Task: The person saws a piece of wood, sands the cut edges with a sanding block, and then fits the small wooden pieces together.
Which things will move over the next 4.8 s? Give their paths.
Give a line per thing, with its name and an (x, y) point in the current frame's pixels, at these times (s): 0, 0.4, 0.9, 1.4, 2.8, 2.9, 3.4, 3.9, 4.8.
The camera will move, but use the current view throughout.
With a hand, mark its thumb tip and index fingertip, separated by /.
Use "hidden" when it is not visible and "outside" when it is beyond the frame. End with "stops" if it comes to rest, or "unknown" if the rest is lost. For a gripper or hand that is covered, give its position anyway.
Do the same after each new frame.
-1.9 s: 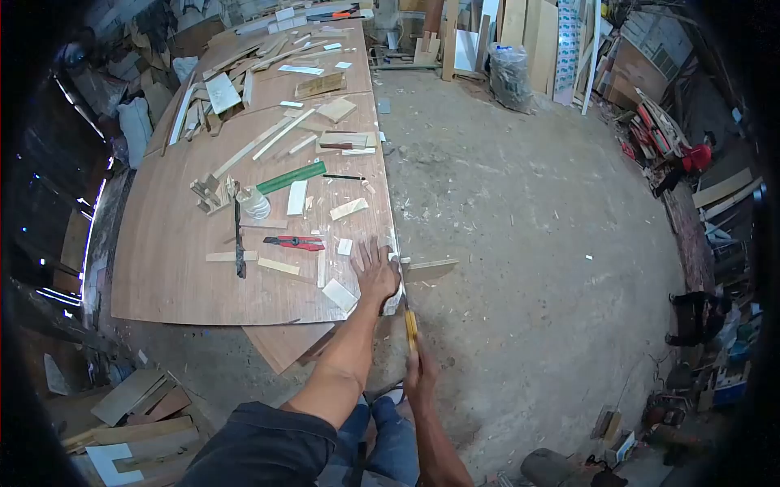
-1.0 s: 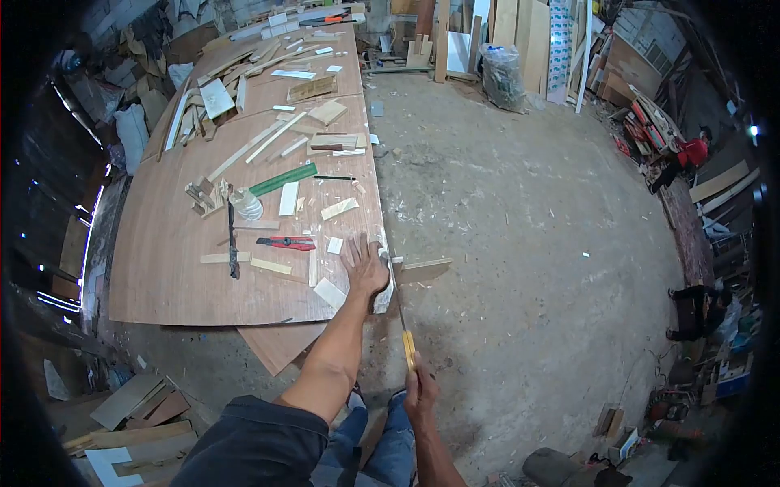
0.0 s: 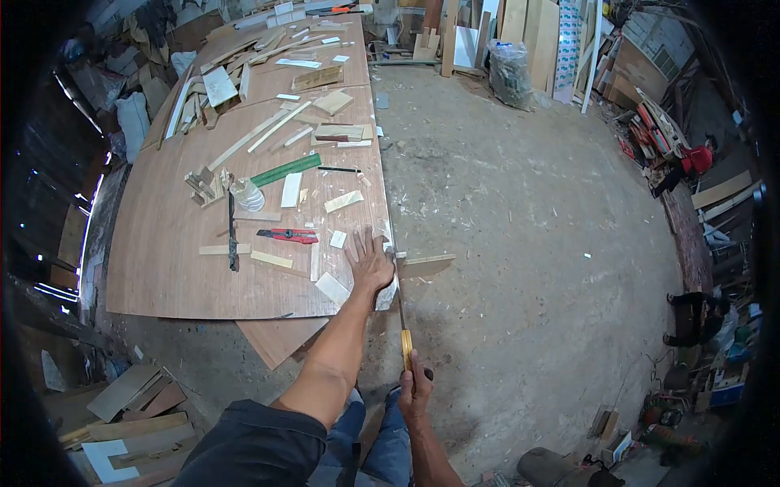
hand saw with yellow handle: (403, 321) (407, 326) (417, 361) (403, 238) (438, 329) (425, 278) (397, 236) (397, 244) (412, 264)
right hand: (408, 371)/(415, 351) (418, 378)/(422, 358) (431, 425)/(435, 406) (415, 295)/(422, 276) (448, 396)/(451, 377) (440, 345)/(443, 326) (411, 287)/(412, 273) (408, 298)/(411, 282) (428, 323)/(430, 306)

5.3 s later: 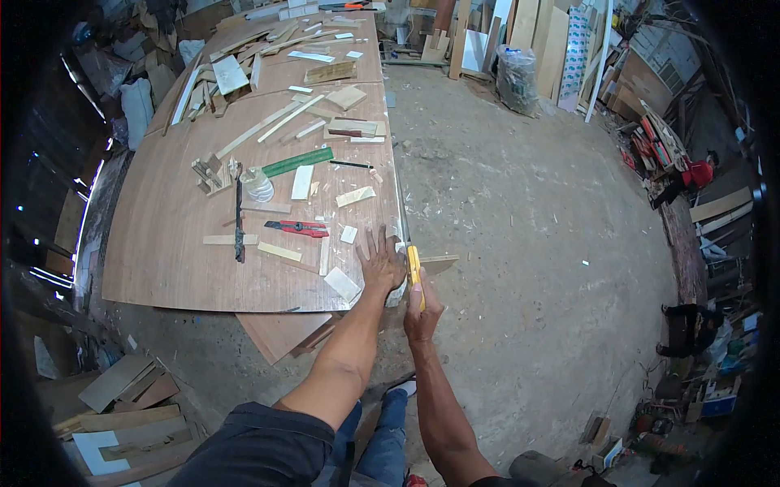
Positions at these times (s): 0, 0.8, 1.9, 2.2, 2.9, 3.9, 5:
hand saw with yellow handle: (408, 237) (442, 348) (410, 252) (415, 309) (419, 256) (415, 255) (416, 247)
right hand: (421, 285)/(426, 268) (455, 411)/(458, 396) (414, 305)/(421, 289) (421, 354)/(427, 337) (432, 305)/(435, 292) (427, 289)/(432, 278) (433, 243)/(427, 250)

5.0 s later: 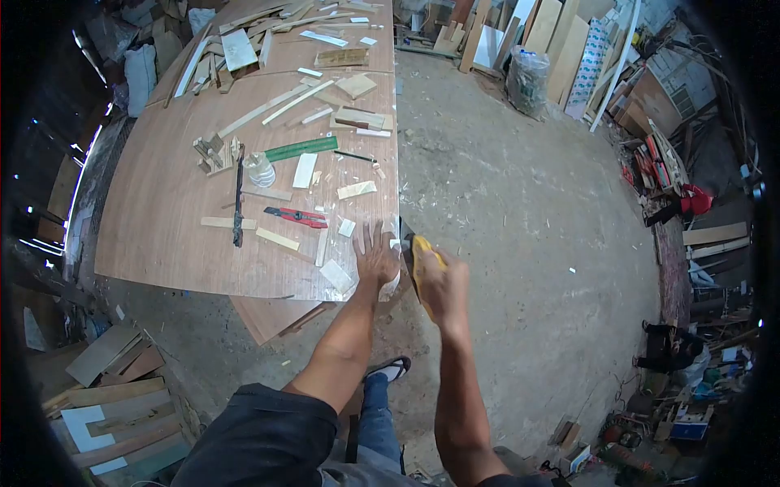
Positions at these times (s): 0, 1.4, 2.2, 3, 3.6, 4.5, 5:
hand saw with yellow handle: (414, 253) (408, 253) (430, 262) (413, 245) (411, 245) (430, 261) (502, 369)
left hand: (396, 250)/(390, 235) (396, 250)/(390, 234) (394, 249)/(389, 236) (392, 249)/(390, 234) (395, 252)/(390, 238) (394, 249)/(389, 234) (403, 261)/(398, 250)
right hand: (432, 252)/(424, 257) (420, 256)/(418, 255) (447, 274)/(440, 268) (434, 234)/(425, 245) (425, 239)/(417, 250) (447, 273)/(440, 274) (509, 390)/(515, 377)

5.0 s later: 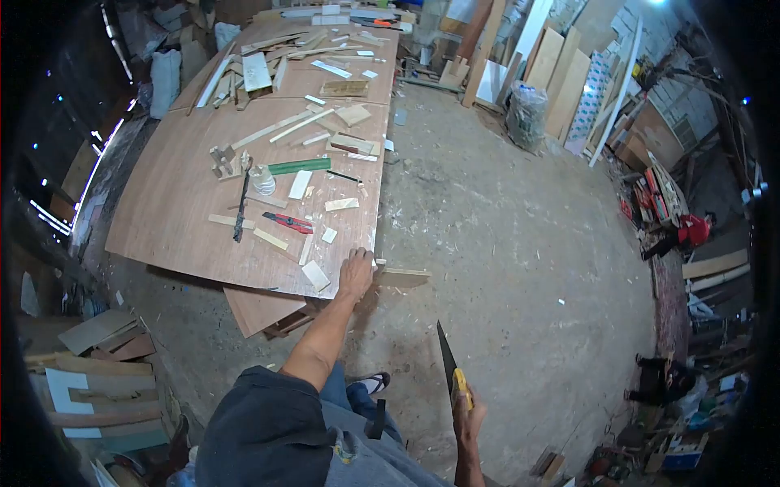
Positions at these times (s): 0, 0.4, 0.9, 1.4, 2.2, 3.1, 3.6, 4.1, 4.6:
hand saw with yellow handle: (452, 369) (429, 264) (335, 159) (293, 141) stops
small pale wood piece: (377, 262) (328, 301) (267, 299) (302, 352) (306, 187) (364, 164) (402, 165) (390, 163) (397, 173)
wooden sanding block with reddish sandpaper: (351, 145) (351, 145) (351, 145) (351, 145) (344, 151) (379, 162) (410, 167) (409, 178) (412, 173)
left hand: (373, 267)/(370, 257) (337, 297)/(331, 289) (277, 297)/(266, 288) (305, 344)/(301, 343) (305, 187)/(298, 183) (360, 163)/(364, 156) (404, 170)/(403, 158) (396, 160)/(396, 153) (400, 172)/(402, 167)
right hand: (462, 392)/(470, 382) (434, 327)/(435, 306) (350, 207)/(343, 193) (298, 171)/(294, 162) (348, 152)/(342, 142) (386, 161)/(377, 158) (416, 160)/(417, 153) (418, 174)/(412, 167) (418, 160)/(417, 159)

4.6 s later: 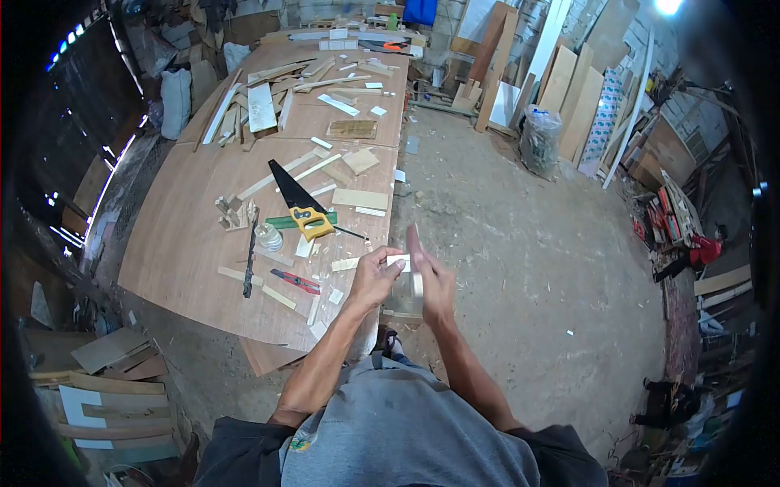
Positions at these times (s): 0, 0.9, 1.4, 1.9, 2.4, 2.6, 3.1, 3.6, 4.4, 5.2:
small pale wood piece: (399, 262) (383, 261) (378, 266) (376, 267) (375, 269) (376, 267) (379, 269) (375, 266) (376, 271) (374, 273)
wooden sanding block with reddish sandpaper: (414, 258) (406, 258) (392, 259) (403, 258) (391, 269) (402, 272) (392, 260) (401, 266) (400, 272) (392, 276)
left hand: (402, 261)/(404, 254) (386, 262)/(387, 253) (384, 268)/(385, 258) (383, 269)/(383, 259) (381, 271)/(381, 261) (381, 267)/(381, 258) (382, 271)/(382, 262) (375, 264)/(370, 250) (379, 271)/(376, 261) (379, 275)/(379, 265)
right hand: (419, 254)/(420, 244) (404, 242)/(403, 246) (392, 240)/(393, 243) (402, 241)/(401, 245) (394, 254)/(393, 258) (403, 254)/(398, 260) (390, 245)/(391, 255) (405, 259)/(401, 252) (398, 258)/(393, 261) (392, 261)/(394, 257)

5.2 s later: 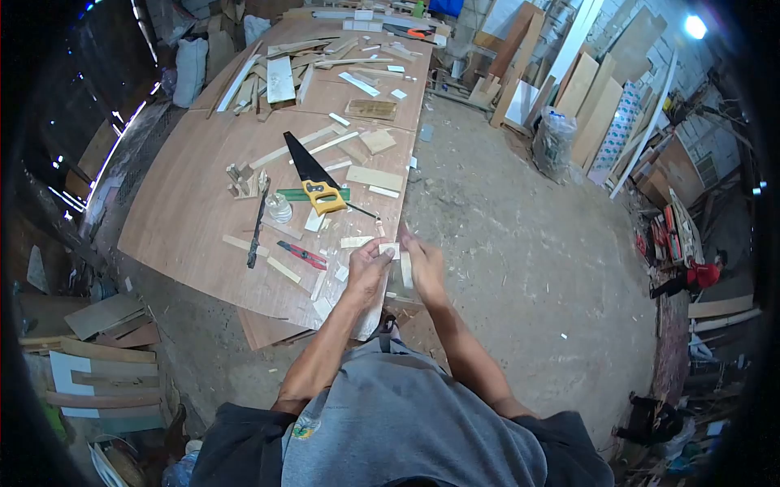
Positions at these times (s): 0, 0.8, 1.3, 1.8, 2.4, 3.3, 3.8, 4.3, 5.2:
wooden sanding block with reddish sandpaper: (406, 256) (402, 242) (411, 259) (402, 257) (401, 256) (399, 265) (399, 252) (416, 254) (413, 274)
right hand: (408, 240)/(409, 237) (405, 226)/(405, 226) (415, 251)/(412, 241) (407, 244)/(399, 250) (408, 242)/(403, 251) (405, 249)/(398, 243) (406, 245)/(403, 235) (426, 245)/(416, 238) (422, 259)/(407, 262)

